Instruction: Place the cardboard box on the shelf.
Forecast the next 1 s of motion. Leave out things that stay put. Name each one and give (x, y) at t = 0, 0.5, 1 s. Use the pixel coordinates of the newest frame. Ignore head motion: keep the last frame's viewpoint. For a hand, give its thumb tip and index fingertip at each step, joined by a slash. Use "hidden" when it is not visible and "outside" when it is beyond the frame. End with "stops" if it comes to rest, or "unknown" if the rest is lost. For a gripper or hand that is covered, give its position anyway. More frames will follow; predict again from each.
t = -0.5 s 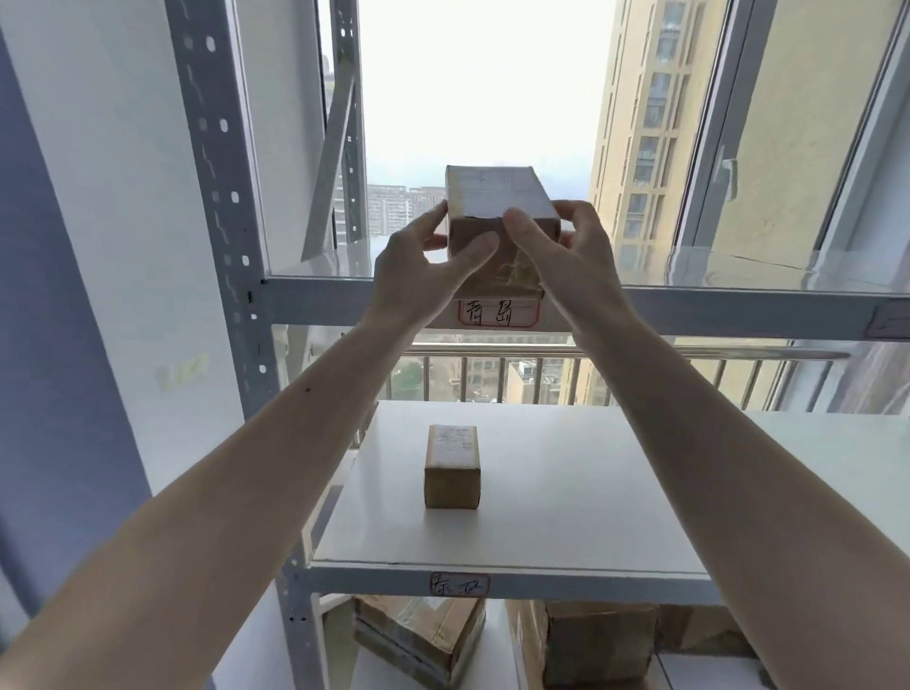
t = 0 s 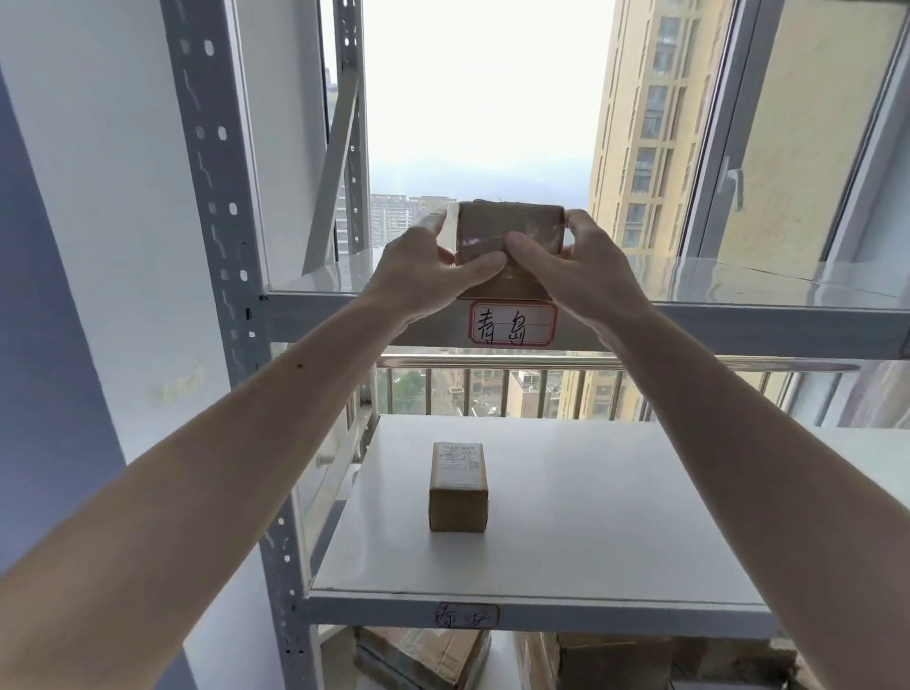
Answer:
left hand: (506, 258)/(448, 214) (491, 258)/(467, 196) (488, 253)/(462, 201)
right hand: (505, 232)/(536, 226) (521, 241)/(540, 198) (509, 241)/(528, 201)

